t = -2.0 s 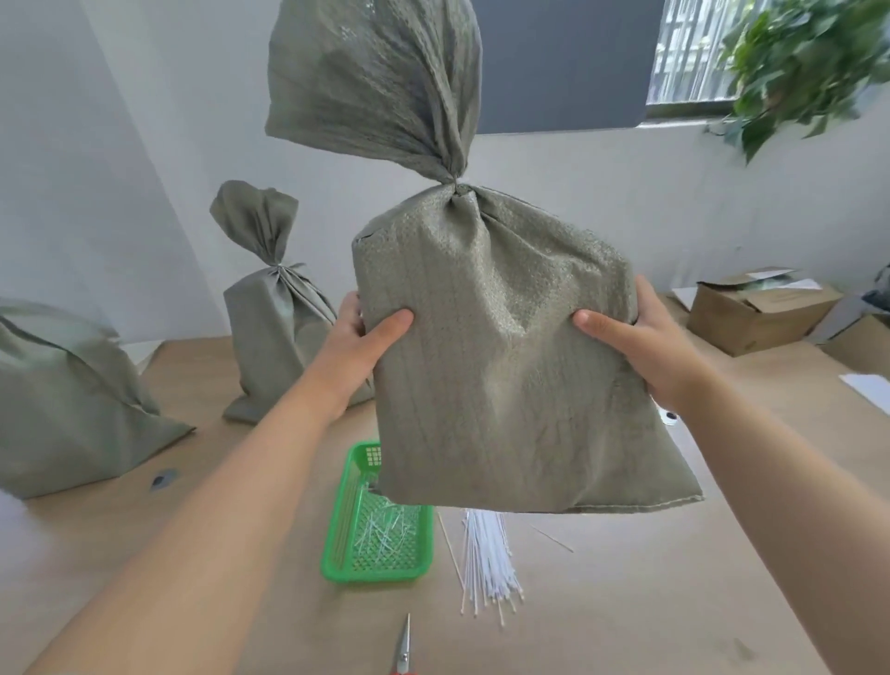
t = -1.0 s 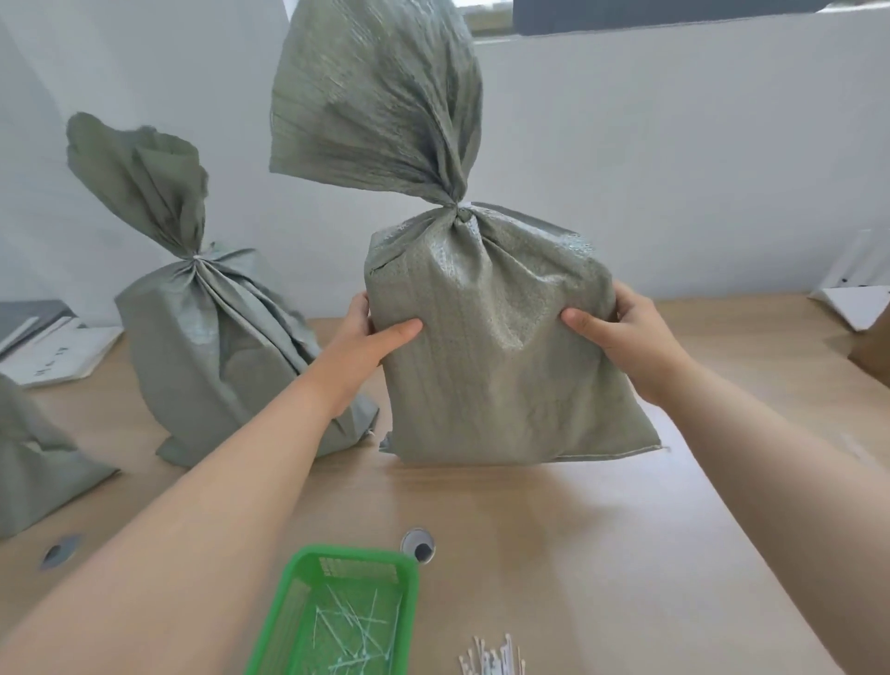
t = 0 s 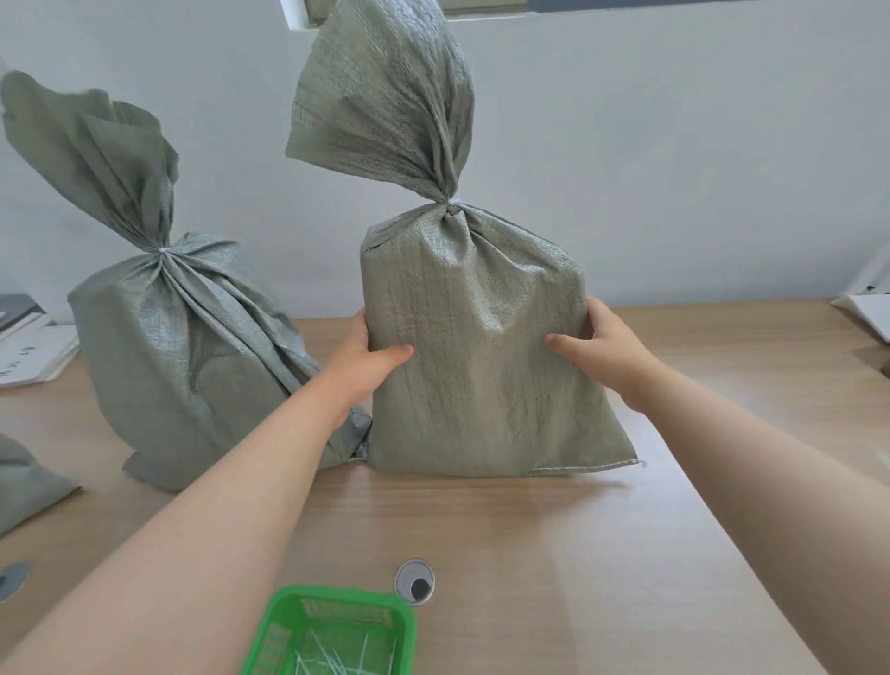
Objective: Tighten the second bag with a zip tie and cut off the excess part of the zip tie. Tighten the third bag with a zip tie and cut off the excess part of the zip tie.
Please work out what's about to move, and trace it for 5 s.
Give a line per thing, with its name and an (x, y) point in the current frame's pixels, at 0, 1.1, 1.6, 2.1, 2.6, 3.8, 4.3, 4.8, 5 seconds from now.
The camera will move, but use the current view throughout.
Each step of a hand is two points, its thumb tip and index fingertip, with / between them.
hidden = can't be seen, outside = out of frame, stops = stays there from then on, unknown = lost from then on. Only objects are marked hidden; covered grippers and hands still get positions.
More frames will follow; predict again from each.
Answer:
grey-green woven sack: (22, 484) (22, 484) (22, 484) (22, 484) (22, 484) (22, 484) (22, 484) outside outside
left hand: (412, 346)/(385, 307) (365, 387)/(315, 326) (174, 591)/(139, 464) unknown
right hand: (550, 336)/(556, 308) (557, 376)/(603, 312) (488, 569)/(543, 424) unknown

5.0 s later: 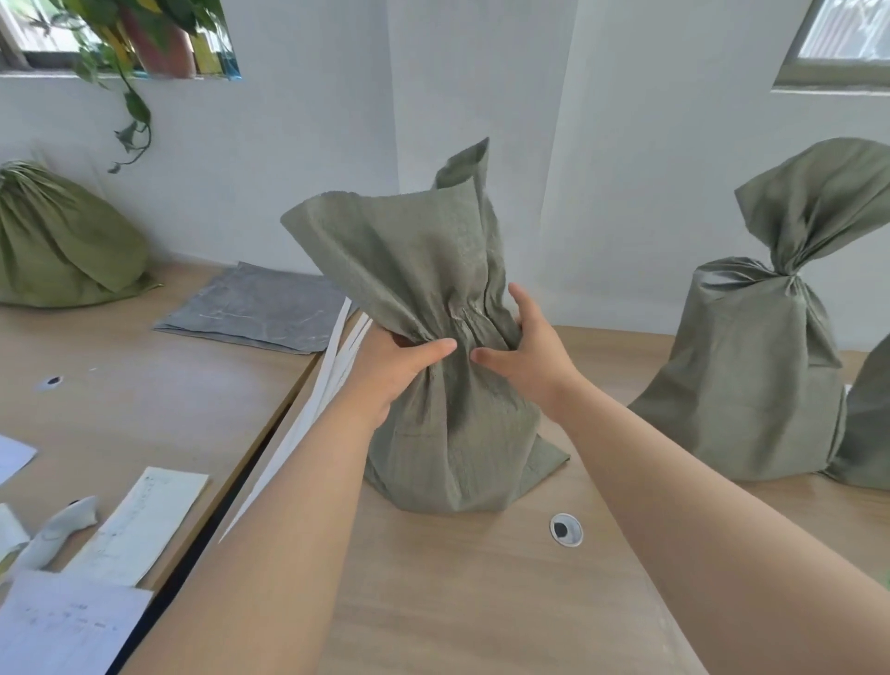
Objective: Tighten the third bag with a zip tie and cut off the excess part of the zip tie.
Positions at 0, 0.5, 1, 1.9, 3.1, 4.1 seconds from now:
grey-green woven sack: (452, 383) (462, 398) (600, 568) outside outside outside
left hand: (452, 344)/(435, 313) (460, 339)/(439, 317) (696, 499)/(730, 483) outside outside outside
right hand: (469, 353)/(507, 284) (527, 361)/(556, 383) (820, 540)/(826, 511) outside outside outside

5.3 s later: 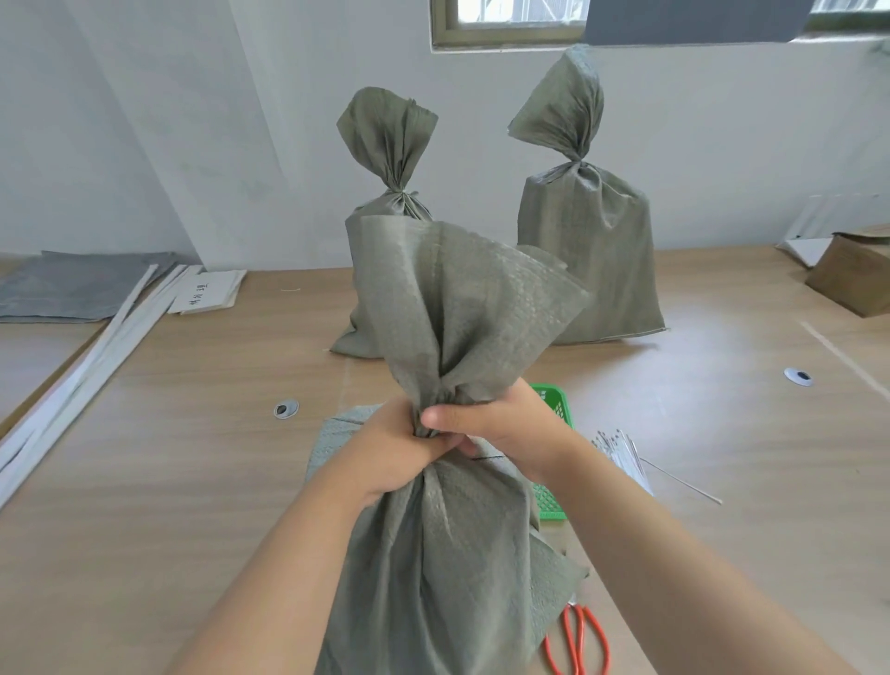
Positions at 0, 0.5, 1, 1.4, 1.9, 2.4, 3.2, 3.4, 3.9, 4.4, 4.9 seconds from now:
grey-green woven sack: (438, 522) (445, 510) (457, 504) (451, 484) (455, 474) (458, 471) (443, 488) (435, 493) (414, 511) (429, 521) (420, 517)
white zip tie: hidden (600, 504) (600, 504) (600, 504) (598, 506) (597, 513) (614, 436) (585, 375) (490, 390) (509, 354) (508, 360)
left hand: (459, 430)/(474, 434) (481, 399)/(467, 393) (481, 406)/(472, 399) (480, 396)/(461, 382) (478, 391)/(463, 374) (477, 394)/(472, 373) (475, 396)/(468, 387) (476, 404)/(468, 397) (451, 418)/(428, 435) (397, 345)/(476, 399) (397, 352)/(434, 444)
right hand: (422, 419)/(433, 400) (575, 425)/(577, 384) (605, 487)/(607, 462) (616, 517)/(604, 503) (624, 528)/(619, 531) (601, 527)/(616, 530) (621, 453)/(626, 460) (588, 424)/(591, 425) (500, 383)/(491, 380) (472, 408)/(466, 403) (466, 405)/(468, 397)

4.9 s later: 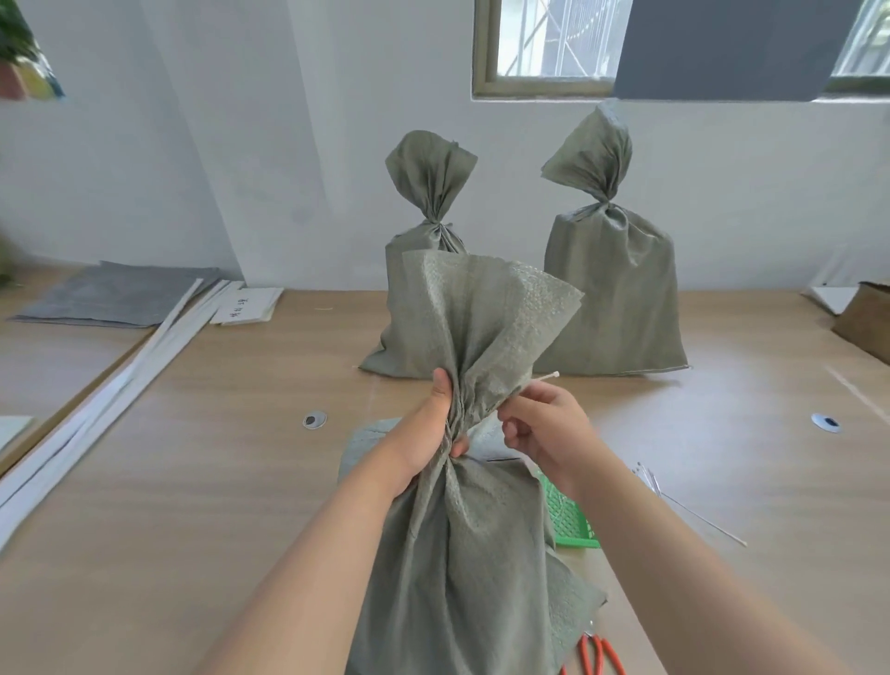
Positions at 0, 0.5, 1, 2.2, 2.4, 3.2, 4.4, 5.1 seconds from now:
grey-green woven sack: (456, 515) (450, 511) (446, 512) (438, 509) (436, 509) (440, 513) (433, 515) (425, 514)
white zip tie: (540, 379) (493, 437) (472, 418) (427, 396) (426, 407) hidden (450, 437) (437, 432)
left hand: (442, 362)/(471, 449) (440, 361)/(464, 434) (443, 358)/(470, 378) (403, 400)/(408, 426) (403, 411)/(381, 439) (464, 435)/(427, 420) (440, 407)/(408, 436) (417, 427)/(425, 432)
right hand: (499, 417)/(503, 409) (502, 436)/(490, 431) (450, 422)/(452, 423) (462, 386)/(463, 406) (455, 388)/(451, 391) (429, 395)/(437, 387) (455, 430)/(439, 428) (408, 434)/(431, 438)

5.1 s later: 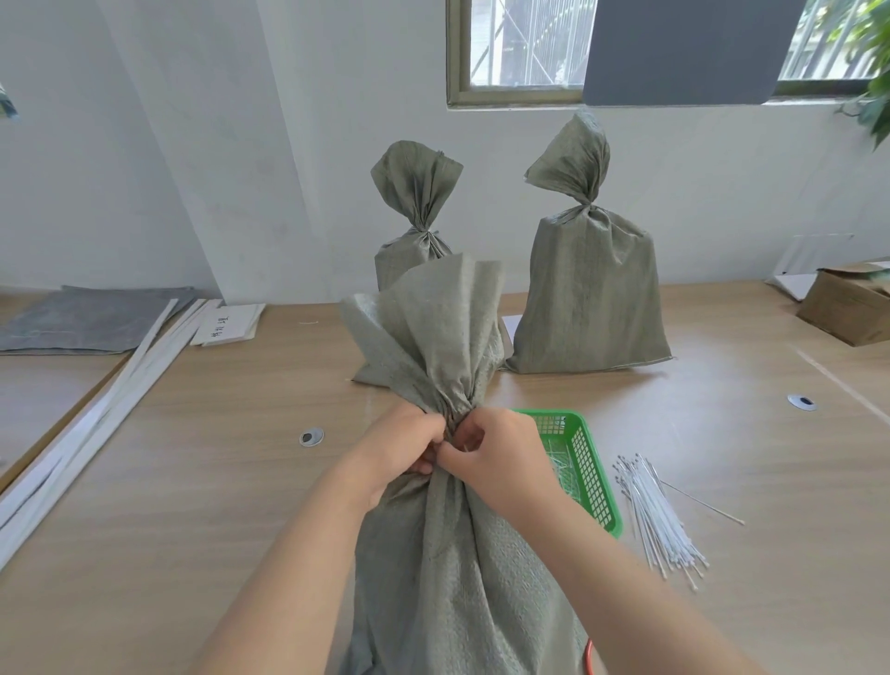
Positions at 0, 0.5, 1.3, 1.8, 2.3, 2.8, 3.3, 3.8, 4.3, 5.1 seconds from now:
grey-green woven sack: (456, 522) (457, 517) (459, 518) (466, 521) (472, 529) (474, 537) (474, 537) (473, 536) (473, 536) (474, 549)
white zip tie: (456, 439) (447, 437) (463, 444) (474, 440) (482, 437) (481, 440) (481, 441) (480, 440) (480, 442) (486, 449)
left hand: (440, 436)/(448, 440) (436, 435)/(428, 453) (454, 451)/(456, 444) (464, 448)/(464, 444) (472, 447)/(473, 438) (462, 441)/(477, 439) (472, 436)/(480, 438) (472, 439)/(477, 433) (473, 444)/(475, 436) (483, 452)/(483, 445)
right hand: (432, 443)/(454, 445) (457, 439)/(469, 450) (466, 446)/(460, 454) (478, 442)/(465, 444) (486, 438)/(474, 435) (484, 443)/(478, 436) (486, 444)/(482, 440) (484, 443)/(478, 439) (480, 449)/(475, 445) (492, 452)/(493, 464)

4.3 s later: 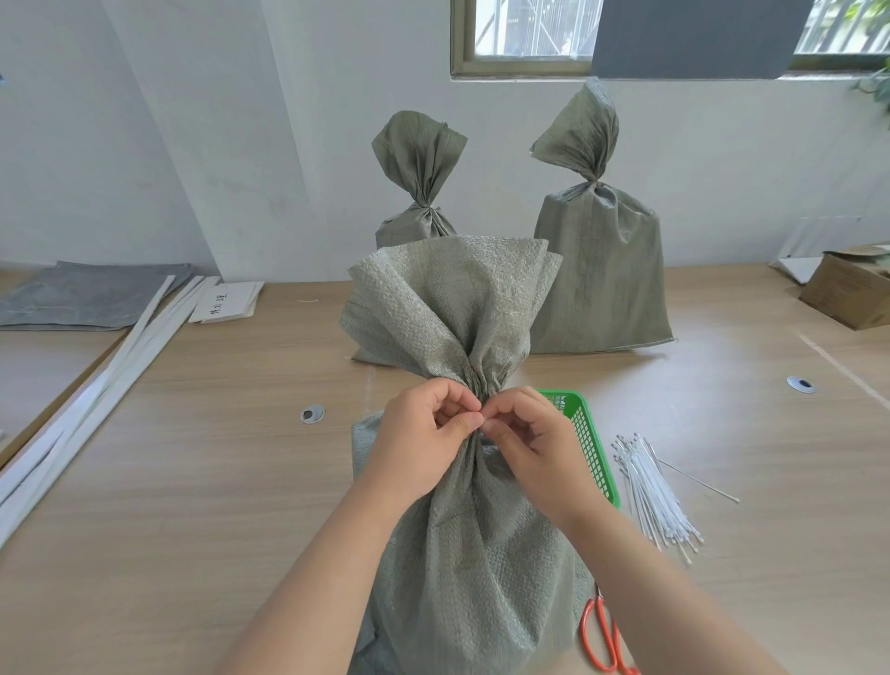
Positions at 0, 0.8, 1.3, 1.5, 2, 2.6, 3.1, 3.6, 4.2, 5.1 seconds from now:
grey-green woven sack: (476, 508) (477, 521) (478, 521) (473, 521) (466, 514) (464, 508) (459, 501) (455, 508) (458, 505) (461, 501)
white zip tie: (484, 416) (490, 423) (489, 431) (484, 430) (487, 438) (496, 427) (484, 411) (475, 429) (479, 430) (496, 425)
left hand: (476, 418)/(480, 410) (487, 426)/(487, 419) (477, 434)/(473, 430) (471, 434)/(465, 432) (481, 447)/(482, 410) (484, 428)/(483, 417) (486, 425)/(486, 409) (479, 426)/(480, 430) (476, 427)/(478, 419) (477, 415)/(466, 401)
right hand: (484, 424)/(479, 420) (496, 426)/(496, 438) (502, 434)/(504, 442) (508, 432)/(509, 442) (505, 438)/(507, 454) (525, 422)/(528, 437) (483, 412)/(483, 408) (491, 438)/(518, 443) (493, 426)/(529, 439) (578, 494)/(585, 491)

